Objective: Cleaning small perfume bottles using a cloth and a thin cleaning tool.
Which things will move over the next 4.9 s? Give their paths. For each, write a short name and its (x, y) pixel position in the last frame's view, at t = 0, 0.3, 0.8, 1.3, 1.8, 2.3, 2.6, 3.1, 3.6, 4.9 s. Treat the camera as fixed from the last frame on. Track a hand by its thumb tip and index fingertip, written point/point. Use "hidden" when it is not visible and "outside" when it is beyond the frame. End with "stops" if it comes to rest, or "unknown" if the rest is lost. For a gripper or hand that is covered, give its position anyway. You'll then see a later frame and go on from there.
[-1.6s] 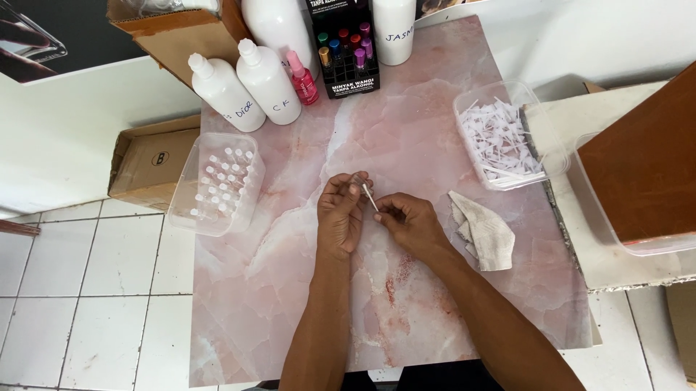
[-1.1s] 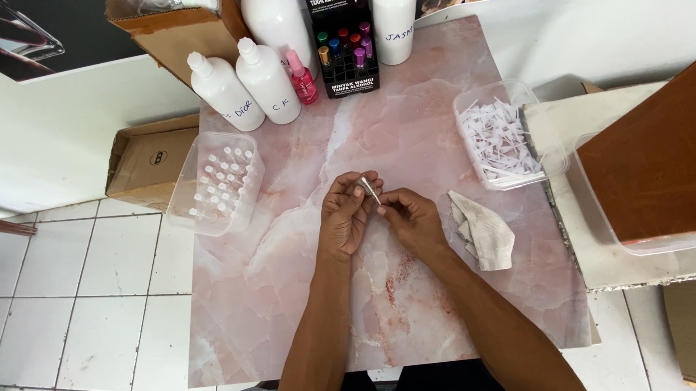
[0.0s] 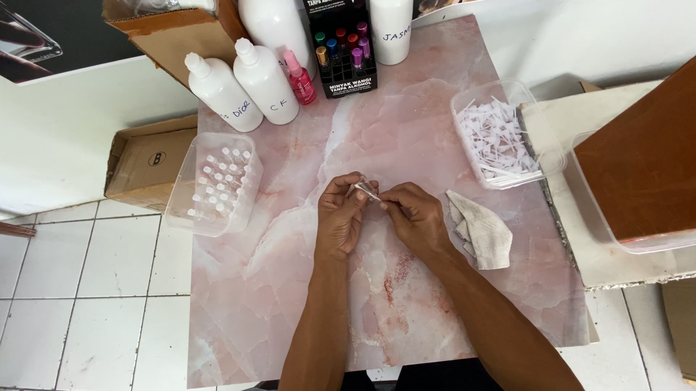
right hand: (381, 201)/(374, 200) (375, 207)/(373, 202) (379, 201)/(373, 201) (383, 201)/(376, 201) (383, 201)/(378, 199) (377, 210)/(377, 207) (375, 213)/(369, 208) (378, 217)/(371, 214) (376, 208)/(370, 206) (378, 209)/(373, 204)

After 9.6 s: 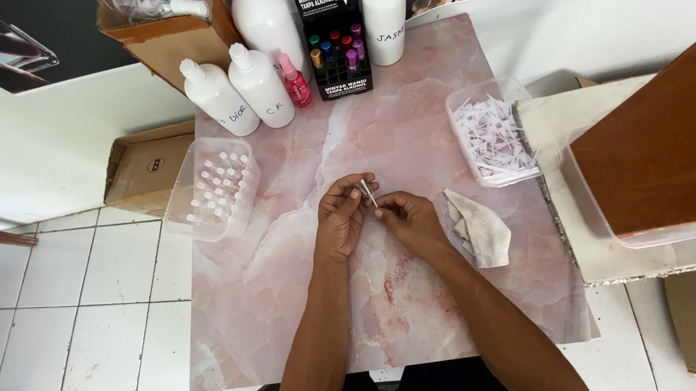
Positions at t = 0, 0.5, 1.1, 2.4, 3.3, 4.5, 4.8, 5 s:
left hand: (362, 191)/(361, 177) (362, 192)/(356, 182) (356, 190)/(357, 180) (353, 188)/(347, 170) stops

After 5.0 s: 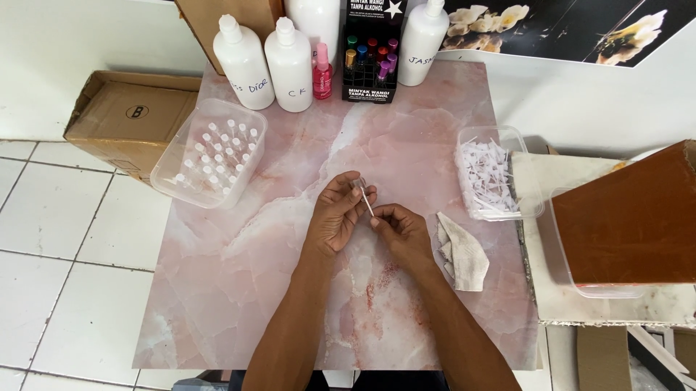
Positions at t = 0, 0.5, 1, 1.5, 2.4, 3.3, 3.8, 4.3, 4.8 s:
small clear glass vial: (358, 185) (363, 184) (363, 190) (368, 189) (371, 192) (375, 194) (374, 192) (374, 190) (359, 184)
left hand: (359, 190)/(357, 175) (360, 190)/(357, 176) (353, 184)/(363, 175) (368, 190)/(372, 175) (372, 189)/(374, 179) (377, 192)/(379, 182) (384, 202)/(375, 179) (379, 198)/(374, 176) (366, 189)/(360, 170)
right hand: (370, 218)/(368, 213) (372, 218)/(370, 214) (370, 217)/(370, 212) (374, 214)/(372, 210) (373, 215)/(373, 211) (379, 212)/(378, 209) (375, 215)/(374, 213) (381, 209)/(384, 203) (383, 209)/(378, 206)

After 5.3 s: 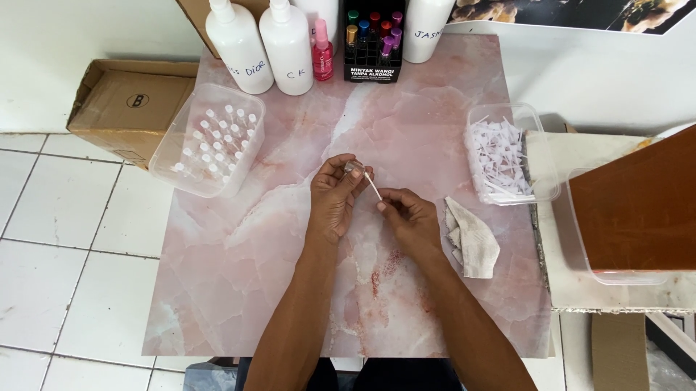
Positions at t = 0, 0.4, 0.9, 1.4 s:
thin white cleaning swab: (373, 186) (380, 189) (384, 184) (394, 178)
left hand: (360, 169)/(353, 157) (375, 176)/(369, 163) (373, 174)/(360, 165) (357, 164)/(343, 169)
right hand: (379, 204)/(376, 193) (389, 197)/(382, 189) (394, 195)/(389, 189) (399, 199)/(400, 194)

